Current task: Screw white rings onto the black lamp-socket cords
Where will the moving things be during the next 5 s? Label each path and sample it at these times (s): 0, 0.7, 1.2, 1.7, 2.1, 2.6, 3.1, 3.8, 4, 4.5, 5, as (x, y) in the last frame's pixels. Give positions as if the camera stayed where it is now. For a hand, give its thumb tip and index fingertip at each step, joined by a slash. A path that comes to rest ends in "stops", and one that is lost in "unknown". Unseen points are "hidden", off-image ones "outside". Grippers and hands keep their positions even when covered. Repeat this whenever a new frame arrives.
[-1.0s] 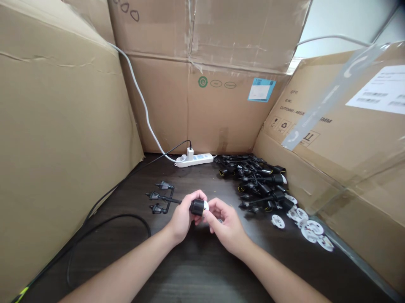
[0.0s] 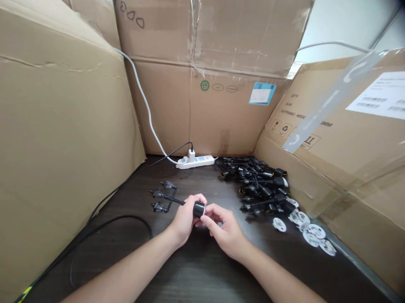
right hand: (201, 216)/(198, 219) (201, 214)/(201, 219) (203, 212)/(203, 219) (202, 213)/(204, 218) (201, 215)/(201, 220) (199, 218)/(199, 218) (200, 215)/(201, 217) (203, 213)/(203, 217) (204, 209)/(204, 217) stops

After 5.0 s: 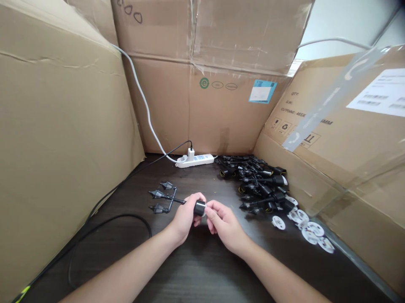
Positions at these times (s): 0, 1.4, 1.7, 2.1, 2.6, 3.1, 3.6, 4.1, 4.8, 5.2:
black three-pronged lamp socket: (179, 201) (180, 200) (180, 201) (180, 201) (180, 201) (180, 201) (180, 201) (182, 197) (196, 192) (195, 192)
right hand: (204, 207)/(204, 216) (204, 207)/(205, 215) (202, 210)/(203, 214) (204, 208)/(205, 214) (204, 214)/(204, 214) (205, 209)/(205, 213) (204, 216)/(204, 213) (203, 216)/(204, 214) (208, 205)/(211, 210) (207, 206)/(209, 207)

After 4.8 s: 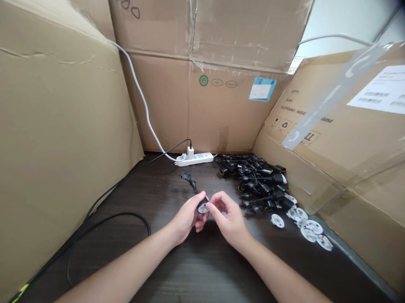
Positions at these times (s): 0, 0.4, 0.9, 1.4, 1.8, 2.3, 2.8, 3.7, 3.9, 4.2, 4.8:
black three-pronged lamp socket: (196, 190) (194, 190) (193, 189) (192, 190) (193, 190) (193, 190) (194, 190) (203, 188) (202, 188) (202, 188) (204, 191)
left hand: (206, 191)/(207, 207) (203, 189)/(206, 203) (202, 189)/(204, 203) (199, 187)/(202, 199) (202, 189)/(203, 203) (204, 190)/(204, 204) (205, 190)/(205, 204) (209, 197)/(207, 199) (210, 193)/(208, 200) (205, 193)/(202, 197) (207, 198)/(211, 197)
right hand: (207, 203)/(210, 208) (206, 205)/(208, 206) (206, 206)/(207, 209) (206, 208)/(207, 213) (207, 204)/(209, 210) (207, 202)/(210, 208) (207, 204)/(211, 206) (205, 210)/(204, 198) (207, 208)/(204, 198) (206, 207)/(204, 197) (207, 203)/(206, 195)

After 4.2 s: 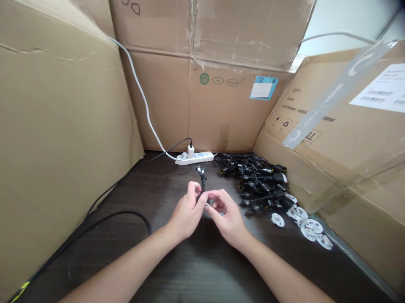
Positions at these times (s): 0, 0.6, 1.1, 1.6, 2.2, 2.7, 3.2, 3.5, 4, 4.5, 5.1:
left hand: (206, 192)/(203, 196) (208, 197)/(212, 196) (210, 197)/(215, 197) (210, 205)/(216, 198) (214, 208)/(217, 198) (210, 212)/(217, 200) (211, 209)/(218, 198) (208, 209)/(218, 199) (212, 208)/(218, 198) (210, 209)/(217, 198) (210, 204)/(212, 197)

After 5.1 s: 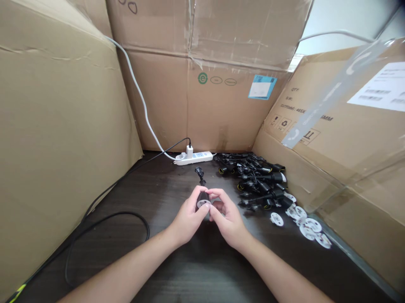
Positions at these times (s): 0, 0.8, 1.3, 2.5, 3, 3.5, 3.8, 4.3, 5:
black three-pronged lamp socket: (202, 188) (201, 185) (218, 186) (153, 163) (144, 148) (141, 150) stops
black three-pronged lamp socket: (261, 198) (261, 198) (261, 198) (261, 198) (261, 198) (261, 198) (261, 198) (261, 198) (274, 219)
left hand: (208, 204)/(211, 197) (203, 202)/(210, 195) (206, 218)/(218, 211) unknown
right hand: (208, 206)/(205, 195) (208, 206)/(205, 195) (215, 192)/(214, 190) (150, 162)/(151, 163) (142, 152)/(142, 151) (148, 174)/(150, 175) (209, 188)/(206, 189) (274, 204)/(265, 196) (280, 206)/(280, 209)

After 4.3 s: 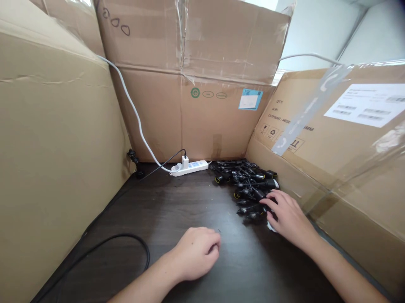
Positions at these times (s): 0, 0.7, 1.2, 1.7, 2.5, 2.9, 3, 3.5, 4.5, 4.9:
black three-pronged lamp socket: (257, 207) (271, 226) (293, 240) (263, 227) (194, 209) (190, 203) (191, 204) (200, 201) (191, 198) (191, 197)
white plastic ring: (271, 226) (273, 226) (275, 227) (259, 223) (230, 221) (215, 220) (214, 222) (214, 226) (203, 221) (203, 221)
left hand: (214, 247)/(215, 255) (214, 247)/(216, 256) (214, 247)/(216, 257) (218, 247)/(221, 249) (200, 204)/(205, 211) (193, 194)/(196, 206) (196, 195)/(197, 208) (214, 220)/(210, 211) (200, 207)/(199, 209) (201, 208)/(200, 210)
right hand: (270, 210)/(261, 203) (276, 212)/(276, 214) (284, 231)/(275, 224) (261, 225)/(251, 221) (208, 219)/(202, 213) (208, 220)/(207, 222) (207, 223)/(204, 223) (204, 215)/(206, 218) (201, 220)/(208, 224) (202, 219)/(209, 223)

